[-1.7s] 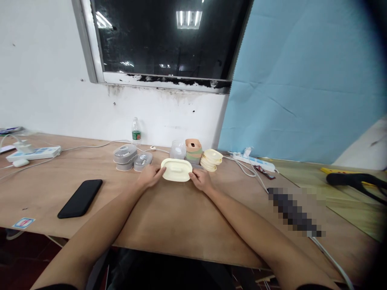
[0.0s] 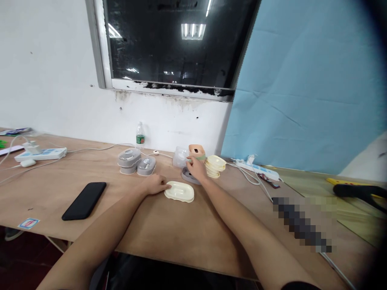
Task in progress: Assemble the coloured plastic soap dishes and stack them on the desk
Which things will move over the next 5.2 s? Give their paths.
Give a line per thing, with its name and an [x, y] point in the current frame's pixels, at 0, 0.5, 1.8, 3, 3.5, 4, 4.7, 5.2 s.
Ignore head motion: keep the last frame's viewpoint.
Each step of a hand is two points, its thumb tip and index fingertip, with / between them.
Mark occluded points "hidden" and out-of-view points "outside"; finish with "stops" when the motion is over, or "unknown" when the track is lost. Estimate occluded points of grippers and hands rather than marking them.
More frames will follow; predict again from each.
grey slotted soap dish tray: [189, 176] [189, 176] [191, 175] [180, 190] stops
clear soap dish lid: [181, 154] [181, 154] [181, 154] [181, 154] [179, 155] [181, 170] [179, 184] [179, 184]
left hand: [172, 186]/[164, 188] [172, 187]/[164, 188] [172, 184]/[169, 181] [171, 183]/[171, 181] [173, 183]/[170, 178] [170, 172]/[170, 170] [171, 179]/[161, 189] [171, 182]/[162, 188]
right hand: [188, 162]/[187, 159] [194, 164]/[193, 162] [195, 179]/[196, 177] [188, 176]/[188, 174] [182, 157]/[184, 157] [195, 171]/[193, 178] [189, 182]/[197, 193] [188, 181]/[195, 191]

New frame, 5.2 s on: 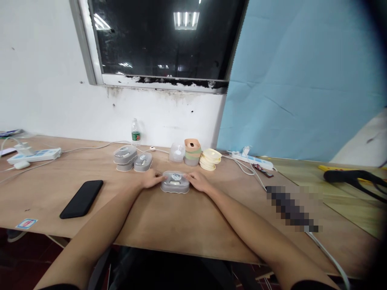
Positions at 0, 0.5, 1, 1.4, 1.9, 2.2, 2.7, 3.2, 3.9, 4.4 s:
grey slotted soap dish tray: [175, 184] [176, 179] [150, 155] [143, 156] stops
clear soap dish lid: [175, 178] [176, 174] [150, 151] [143, 153] [143, 151] [141, 153] stops
cream soap dish base: [212, 155] [212, 155] [212, 155] [212, 155] [212, 155] [212, 155] [212, 154] [176, 170] [179, 183] [178, 184]
left hand: [167, 176]/[159, 182] [172, 188]/[170, 168] [153, 162]/[144, 148] [149, 160]/[136, 153] [151, 159]/[143, 150] [167, 173]/[167, 167] [169, 181]/[168, 176] [171, 176]/[169, 161] [167, 181]/[174, 179] [173, 182]/[173, 178]
right hand: [184, 174]/[191, 184] [187, 168]/[191, 178] [184, 174]/[187, 177] [184, 176]/[186, 178] [198, 164]/[198, 164] [213, 160]/[215, 156] [211, 160]/[215, 158] [187, 167]/[186, 172] [194, 160]/[196, 162] [192, 151]/[193, 148]

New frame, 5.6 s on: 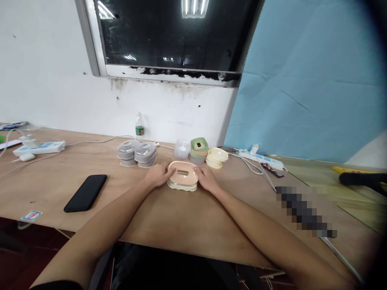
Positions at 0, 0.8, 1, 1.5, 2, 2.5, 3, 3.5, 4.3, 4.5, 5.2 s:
peach slotted soap dish tray: [183, 173] [182, 180] [182, 180] [182, 180] [182, 181] [181, 181] [182, 180] stops
clear soap dish lid: [182, 147] [182, 147] [182, 147] [181, 148] [182, 157] [182, 169] [183, 175] stops
left hand: [175, 168]/[173, 165] [174, 174]/[172, 171] [175, 173]/[173, 170] [175, 173]/[173, 169] [174, 172]/[172, 165] [175, 167]/[170, 168] [175, 171]/[166, 179] [174, 170]/[166, 177] [173, 170]/[166, 177] [173, 170]/[167, 177] [173, 169]/[174, 161]
right hand: [194, 167]/[197, 178] [186, 159]/[186, 152] [183, 157]/[182, 153] [185, 156]/[188, 154] unknown

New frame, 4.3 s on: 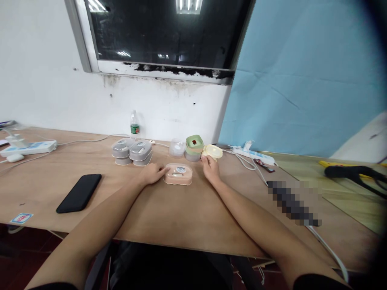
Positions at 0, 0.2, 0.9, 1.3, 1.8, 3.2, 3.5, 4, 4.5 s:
peach slotted soap dish tray: [178, 176] [179, 175] [179, 175] [171, 172] [160, 162] stops
clear soap dish lid: [178, 171] [179, 170] [180, 170] [171, 167] [160, 157] stops
cream soap dish base: [213, 151] [213, 151] [213, 151] [213, 151] [213, 151] [216, 147] [194, 152] [182, 175] [184, 178]
left hand: [169, 168]/[162, 175] [169, 168]/[163, 174] [168, 167]/[169, 159] [167, 171]/[175, 166] [163, 165]/[165, 159] [164, 168]/[164, 159] [172, 170]/[169, 152] [177, 187]/[179, 180] [180, 190]/[180, 181]
right hand: [203, 157]/[201, 162] [210, 155]/[210, 154] [187, 180]/[187, 165] [188, 170]/[187, 165] [188, 168]/[188, 166] [214, 155]/[219, 155] [203, 159]/[203, 162] [195, 154]/[197, 150] [195, 151]/[202, 148]

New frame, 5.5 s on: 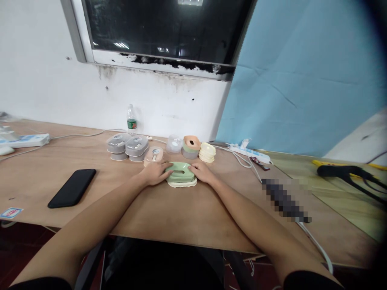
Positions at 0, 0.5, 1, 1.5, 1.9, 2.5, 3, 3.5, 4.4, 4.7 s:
clear soap dish lid: [175, 143] [175, 143] [175, 143] [175, 143] [175, 143] [173, 143] [177, 159] [177, 166] stops
left hand: [173, 172]/[174, 165] [176, 188]/[176, 167] [174, 185]/[175, 167] [175, 184]/[175, 164] [175, 181]/[173, 165] [172, 179]/[173, 166] [170, 165]/[168, 150] [172, 171]/[161, 171] [171, 174]/[170, 160] [170, 175]/[168, 163]
right hand: [189, 166]/[196, 173] [191, 165]/[197, 171] [190, 166]/[197, 170] [188, 169]/[196, 170] [187, 161]/[195, 166] [177, 149]/[179, 147] [193, 163]/[192, 163] [188, 163]/[196, 173] [188, 163]/[190, 165] [187, 165]/[187, 162]

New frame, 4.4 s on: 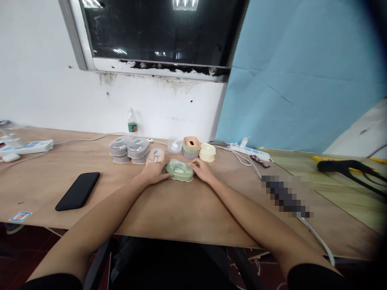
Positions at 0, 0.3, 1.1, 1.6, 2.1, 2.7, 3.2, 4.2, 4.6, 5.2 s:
green slotted soap dish tray: [180, 172] [179, 171] [179, 170] [182, 167] [176, 161] [160, 154] [157, 153] stops
clear soap dish lid: [180, 166] [179, 167] [179, 165] [182, 162] [177, 156] [159, 150] [157, 148] stops
cream soap dish base: [207, 150] [207, 150] [207, 150] [207, 150] [207, 150] [208, 149] [208, 150] [183, 177] [182, 174] [182, 177]
left hand: [173, 175]/[171, 161] [172, 175]/[169, 164] [172, 175]/[168, 164] [173, 175]/[171, 156] [173, 170]/[170, 151] [162, 160]/[155, 148] [162, 161]/[157, 148] [176, 174]/[177, 164] [180, 185]/[177, 182] [178, 180]/[179, 166]
right hand: [189, 163]/[190, 165] [188, 165]/[188, 163] [185, 182]/[183, 159] [186, 178]/[187, 157] [186, 171]/[191, 151] [201, 157]/[202, 153] [208, 157]/[209, 154] [189, 169]/[196, 173] [197, 153]/[198, 145] [194, 155]/[201, 153]

